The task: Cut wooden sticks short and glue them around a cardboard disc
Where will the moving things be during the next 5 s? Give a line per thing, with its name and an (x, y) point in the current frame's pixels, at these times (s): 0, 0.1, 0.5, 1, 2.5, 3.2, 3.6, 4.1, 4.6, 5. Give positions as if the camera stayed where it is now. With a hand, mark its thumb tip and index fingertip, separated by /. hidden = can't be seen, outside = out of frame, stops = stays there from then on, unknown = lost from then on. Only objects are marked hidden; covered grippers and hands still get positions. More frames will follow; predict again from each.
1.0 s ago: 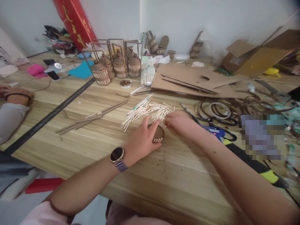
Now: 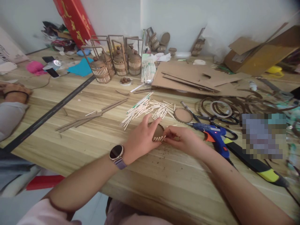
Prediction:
blue hot glue gun: (213, 134) (213, 134) (213, 134) (213, 134) (189, 144) (185, 145) (185, 145) (195, 137) (213, 134) (212, 133)
right hand: (164, 138)/(165, 140) (164, 138)/(164, 140) (164, 137)/(163, 140) (173, 134)/(170, 128) (181, 149)/(176, 145) (178, 149)/(173, 145) (178, 149)/(174, 147) (185, 141)/(184, 143) (214, 135)/(222, 146) (177, 127)/(172, 126)

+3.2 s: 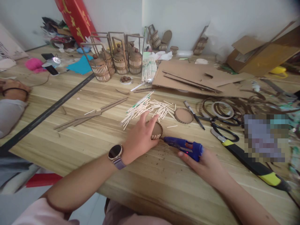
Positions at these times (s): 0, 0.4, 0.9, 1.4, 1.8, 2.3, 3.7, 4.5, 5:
blue hot glue gun: (186, 148) (186, 148) (196, 140) (214, 136) stops
short wooden stick: (172, 126) (172, 126) (172, 126) (172, 126) (172, 126) (169, 133) (160, 136) (161, 138) hidden
right hand: (178, 151)/(173, 146) (178, 151)/(174, 148) (185, 142)/(184, 144) (215, 136)/(223, 148) (178, 128)/(172, 127) (170, 133)/(170, 136) (164, 135)/(161, 140) (164, 137)/(161, 134) (213, 135)/(217, 141)

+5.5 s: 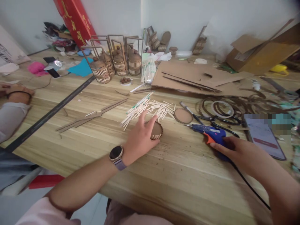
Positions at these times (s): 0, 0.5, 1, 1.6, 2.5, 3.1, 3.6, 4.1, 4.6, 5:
blue hot glue gun: (209, 137) (205, 139) (190, 146) (187, 148) (187, 148) (187, 148) (200, 137) (208, 134) (206, 133) (206, 133)

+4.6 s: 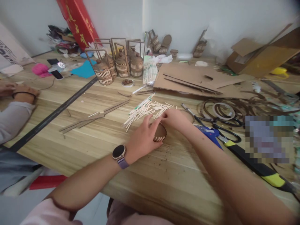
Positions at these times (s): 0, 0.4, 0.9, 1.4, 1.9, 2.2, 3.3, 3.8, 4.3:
blue hot glue gun: (211, 134) (211, 134) (211, 134) (211, 134) (211, 134) (211, 134) (208, 133) (205, 130) (211, 131)
short wooden stick: hidden (164, 115) (167, 137) (164, 139) (164, 138) (164, 138) hidden hidden hidden
left hand: (160, 141)/(162, 118) (159, 141)/(162, 118) (159, 141)/(162, 118) (159, 140)/(162, 118) (158, 140)/(163, 119) (158, 140)/(162, 119) (158, 148)/(161, 109) (160, 149)/(160, 109) (163, 146)/(161, 112)
right hand: (161, 118)/(164, 123) (164, 117)/(166, 120) (168, 138)/(168, 139) (165, 139)/(165, 141) (165, 139)/(165, 141) (165, 138)/(164, 140) (205, 140)/(218, 148) (208, 139)/(210, 139) (211, 141)/(215, 145)

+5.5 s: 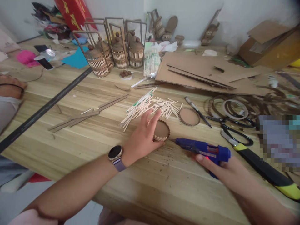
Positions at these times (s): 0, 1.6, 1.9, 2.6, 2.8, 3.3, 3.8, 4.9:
blue hot glue gun: (206, 151) (197, 154) (200, 155) (226, 133) stops
short wooden stick: hidden hidden hidden hidden hidden hidden (175, 137) (168, 140)
right hand: (193, 154)/(189, 153) (186, 156)/(187, 159) (187, 154)/(186, 155) (225, 138)/(220, 128) (194, 133)/(184, 129) (173, 125)/(172, 127) (179, 135)/(175, 137) (170, 141)/(167, 143)

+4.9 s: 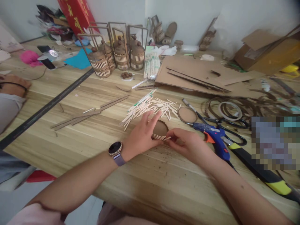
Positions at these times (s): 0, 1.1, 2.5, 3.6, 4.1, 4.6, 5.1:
blue hot glue gun: (214, 136) (214, 136) (231, 140) (196, 152) (194, 151) (194, 152) (219, 140)
right hand: (169, 140)/(167, 141) (167, 139)/(164, 140) (213, 149)/(216, 149) (187, 154)/(185, 154) (186, 155)/(184, 155) (186, 155)/(186, 158) (212, 138)/(209, 145)

